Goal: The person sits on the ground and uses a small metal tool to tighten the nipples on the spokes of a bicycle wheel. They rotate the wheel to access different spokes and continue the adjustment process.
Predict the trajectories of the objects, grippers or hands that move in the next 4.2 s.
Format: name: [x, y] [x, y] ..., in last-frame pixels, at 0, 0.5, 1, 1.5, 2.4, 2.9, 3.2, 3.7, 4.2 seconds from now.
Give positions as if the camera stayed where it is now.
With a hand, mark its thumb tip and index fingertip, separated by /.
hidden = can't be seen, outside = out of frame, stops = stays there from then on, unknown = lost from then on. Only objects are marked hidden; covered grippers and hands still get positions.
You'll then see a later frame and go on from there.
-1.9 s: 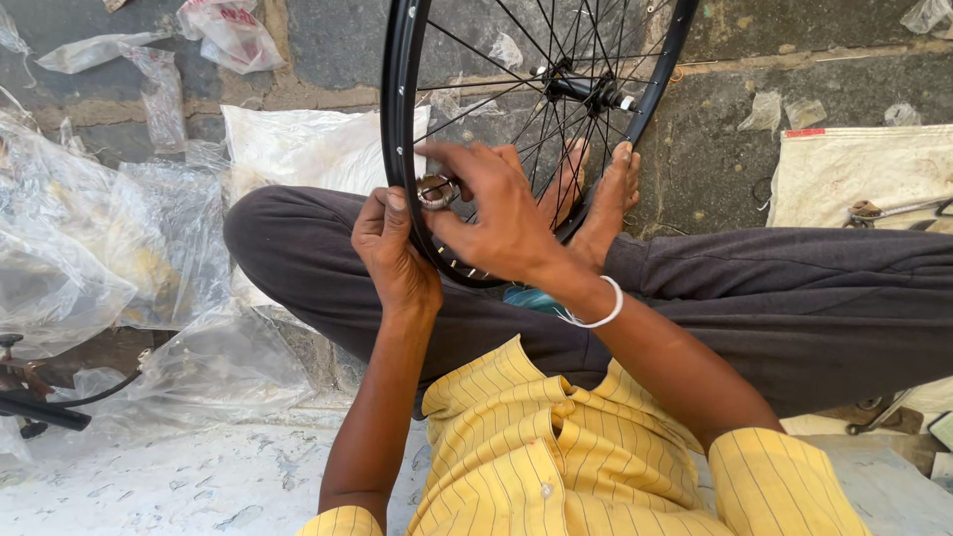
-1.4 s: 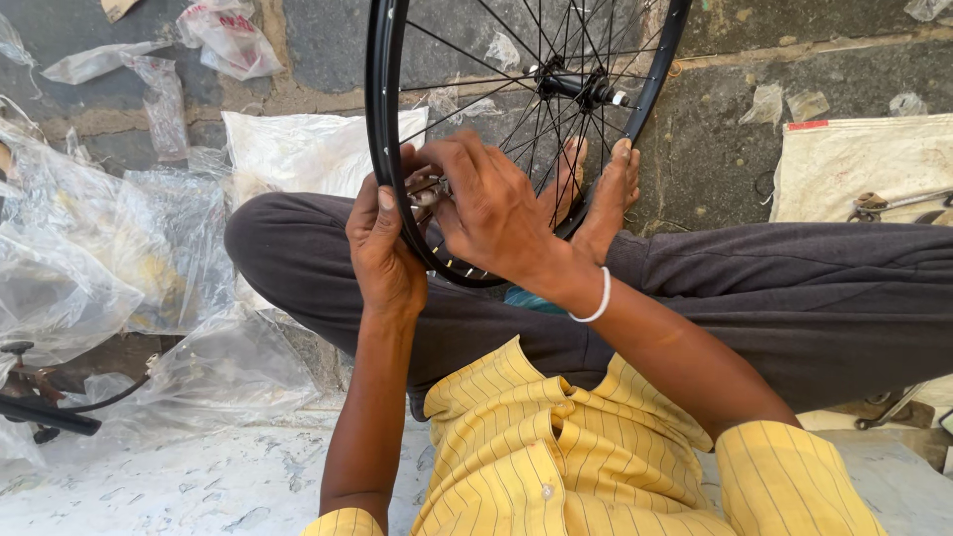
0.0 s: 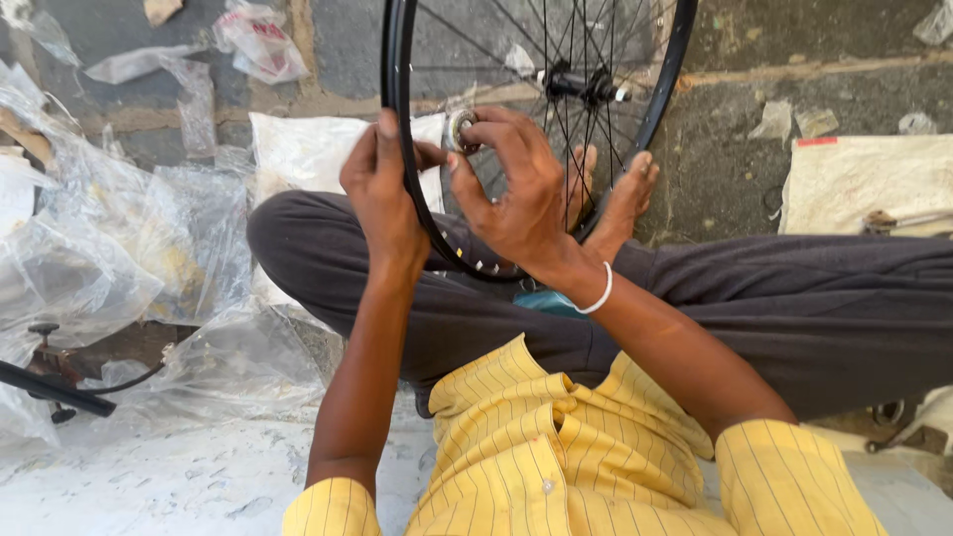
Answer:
black spoked bicycle wheel: [563, 82] [568, 93] [576, 93] [573, 95] [565, 81] [573, 82] [578, 85] [580, 87] [586, 83]
round metal spoke wrench: [462, 131] [427, 158] [429, 162] [427, 157] [483, 145] [453, 170] stops
left hand: [382, 116]/[420, 145] [380, 155]/[403, 162] [387, 157]/[407, 159] [387, 150]/[409, 162] [413, 170]/[444, 185] [411, 165]/[425, 165] [413, 165]/[430, 166] [418, 166]/[440, 163] [417, 155]/[436, 158]
right hand: [461, 160]/[475, 135] [448, 164]/[436, 147] [437, 170]/[424, 113] [440, 173]/[439, 151] [472, 165]/[480, 121] [451, 200]/[442, 146] [454, 199]/[445, 147] [454, 194]/[466, 158] [463, 170]/[465, 149]

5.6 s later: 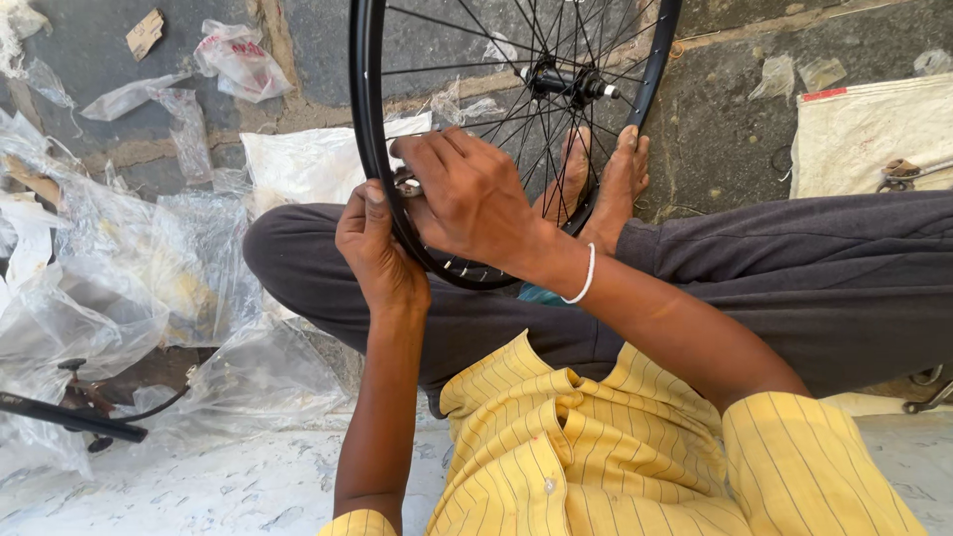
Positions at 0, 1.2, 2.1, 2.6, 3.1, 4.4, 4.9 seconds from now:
black spoked bicycle wheel: [549, 80] [549, 87] [552, 89] [536, 65] [534, 78] [545, 71] [539, 79]
round metal spoke wrench: [407, 182] [402, 178] [414, 161] [411, 171] [426, 182] [422, 170] [413, 172]
left hand: [368, 183]/[389, 184] [371, 185]/[397, 164] [324, 156]/[393, 156] [367, 173]/[393, 183] [374, 179]/[399, 175] [382, 163]/[403, 164] [377, 175]/[405, 157]
right hand: [409, 186]/[406, 152] [409, 192]/[415, 164] [418, 192]/[425, 168] [428, 202]/[415, 155] [418, 184]/[417, 132] [427, 177]/[428, 151] [434, 200]/[428, 173]

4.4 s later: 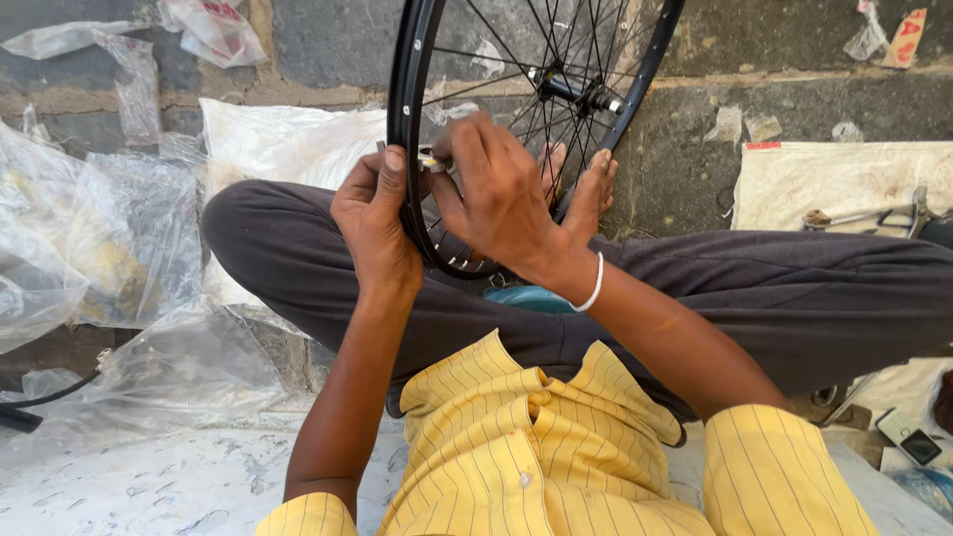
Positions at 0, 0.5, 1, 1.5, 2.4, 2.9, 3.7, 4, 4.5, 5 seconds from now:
black spoked bicycle wheel: [558, 85] [553, 91] [558, 93] [558, 89] [560, 98] [560, 102] [561, 105] [561, 103] [564, 97] [544, 118]
round metal spoke wrench: [432, 161] [425, 161] [430, 163] [429, 161] [427, 136] [406, 158] [427, 150] [424, 151] [426, 149] [472, 141]
left hand: [390, 150]/[407, 155] [384, 161]/[411, 147] [389, 160]/[413, 157] [387, 160]/[416, 156] [374, 137]/[384, 120] [369, 141]/[385, 148] [384, 147]/[406, 140] [382, 142]/[399, 138] [378, 137]/[410, 143] [387, 126]/[412, 160]
right hand: [433, 169]/[443, 143] [440, 192]/[443, 163] [440, 196]/[440, 160] [437, 201]/[437, 168] [437, 173]/[430, 120] [417, 190]/[402, 132] [423, 191]/[437, 168] [425, 187]/[441, 163] [420, 157]/[427, 122] [461, 166]/[485, 122]

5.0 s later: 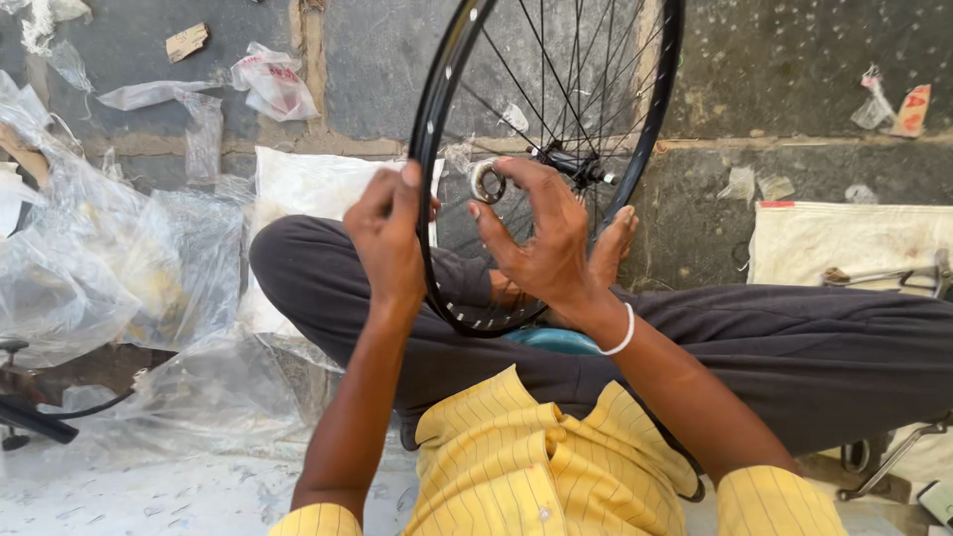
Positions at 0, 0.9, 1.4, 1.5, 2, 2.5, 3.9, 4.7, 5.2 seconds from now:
black spoked bicycle wheel: [557, 161] [570, 142] [567, 146] [570, 140] [575, 142] [575, 150] [583, 132] stops
round metal spoke wrench: [488, 182] [449, 209] [448, 215] [452, 207] [454, 202] [458, 205] [451, 204] stops
left hand: [410, 166]/[433, 196] [408, 203]/[423, 208] [407, 205]/[426, 215] [414, 203]/[438, 210] [421, 192]/[435, 193] [420, 207]/[449, 198] [414, 203]/[428, 203] [418, 201]/[431, 186] [420, 200]/[443, 189]
right hand: [477, 204]/[501, 165] [458, 214]/[449, 176] [465, 230]/[457, 205] [457, 229]/[469, 198] [454, 211]/[469, 193] [451, 228]/[460, 205] [452, 209]/[459, 184] [447, 209]/[466, 192] [453, 225]/[471, 218]

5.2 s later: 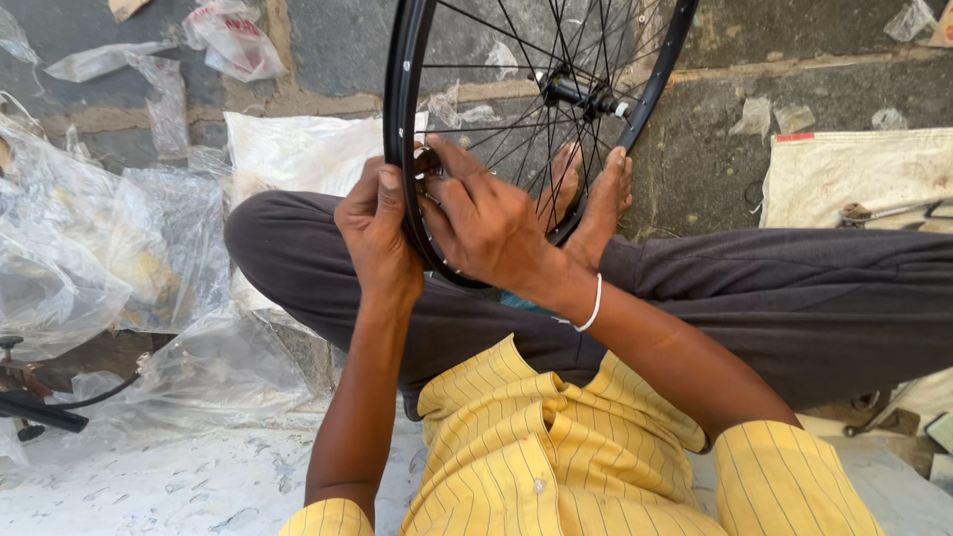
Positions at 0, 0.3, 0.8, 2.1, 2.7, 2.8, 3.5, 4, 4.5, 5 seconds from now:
round metal spoke wrench: [426, 168] [428, 170] [458, 165] [424, 179] [428, 180] [427, 175] [439, 169] [433, 169] [437, 167] [462, 158]
left hand: [390, 172]/[416, 159] [391, 161]/[406, 157] [386, 175]/[415, 200] [390, 176]/[412, 181] [390, 170]/[413, 168] [391, 177]/[419, 161] [394, 168]/[414, 160] [392, 172]/[421, 161] [396, 173]/[426, 173] [393, 173]/[409, 150]
right hand: [429, 197]/[446, 189] [426, 189]/[437, 160] [459, 189]/[459, 153] [427, 201]/[431, 172] [428, 181]/[435, 158] [431, 208]/[450, 199] [447, 177]/[450, 148] [438, 207]/[449, 192] [446, 194]/[451, 153] [463, 160]/[471, 134]

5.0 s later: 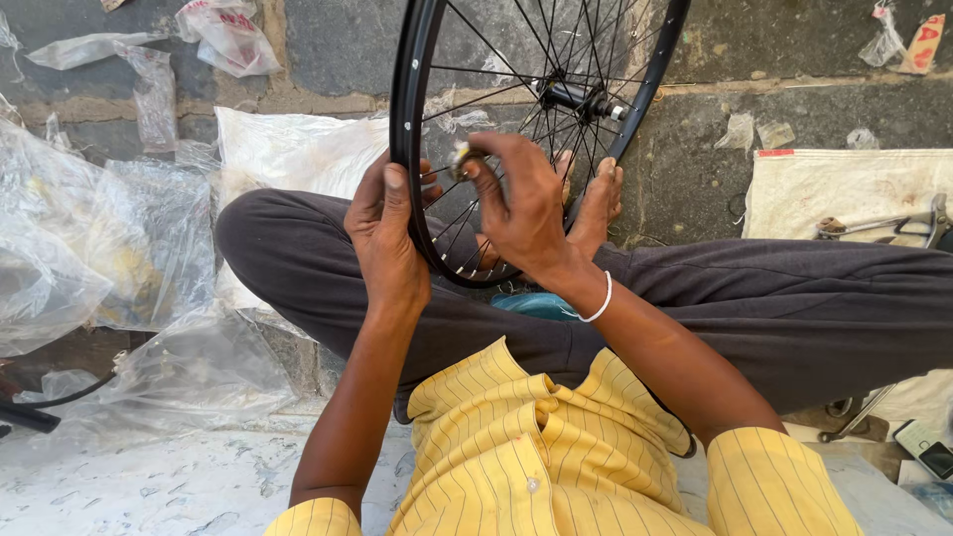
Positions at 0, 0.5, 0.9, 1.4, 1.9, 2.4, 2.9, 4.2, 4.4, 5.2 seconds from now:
round metal spoke wrench: [463, 159] [443, 146] [429, 164] [428, 159] [422, 157] [431, 156] [420, 167] [452, 181] [442, 183] [443, 176]
left hand: [395, 171]/[411, 149] [378, 156]/[397, 173] [390, 165]/[400, 148] [389, 163]/[414, 150] [383, 154]/[403, 146] [390, 153]/[408, 145] [384, 150]/[406, 164] [406, 181]/[433, 196] [404, 174]/[416, 180] [402, 171]/[418, 172]
right hand: [464, 161]/[473, 136] [435, 169]/[435, 131] [432, 166]/[437, 121] [419, 183]/[438, 163] [424, 196]/[446, 178] [427, 162]/[436, 135] [430, 151]/[431, 148] [456, 208]/[453, 159] [459, 199]/[446, 173] [450, 178]/[437, 135]

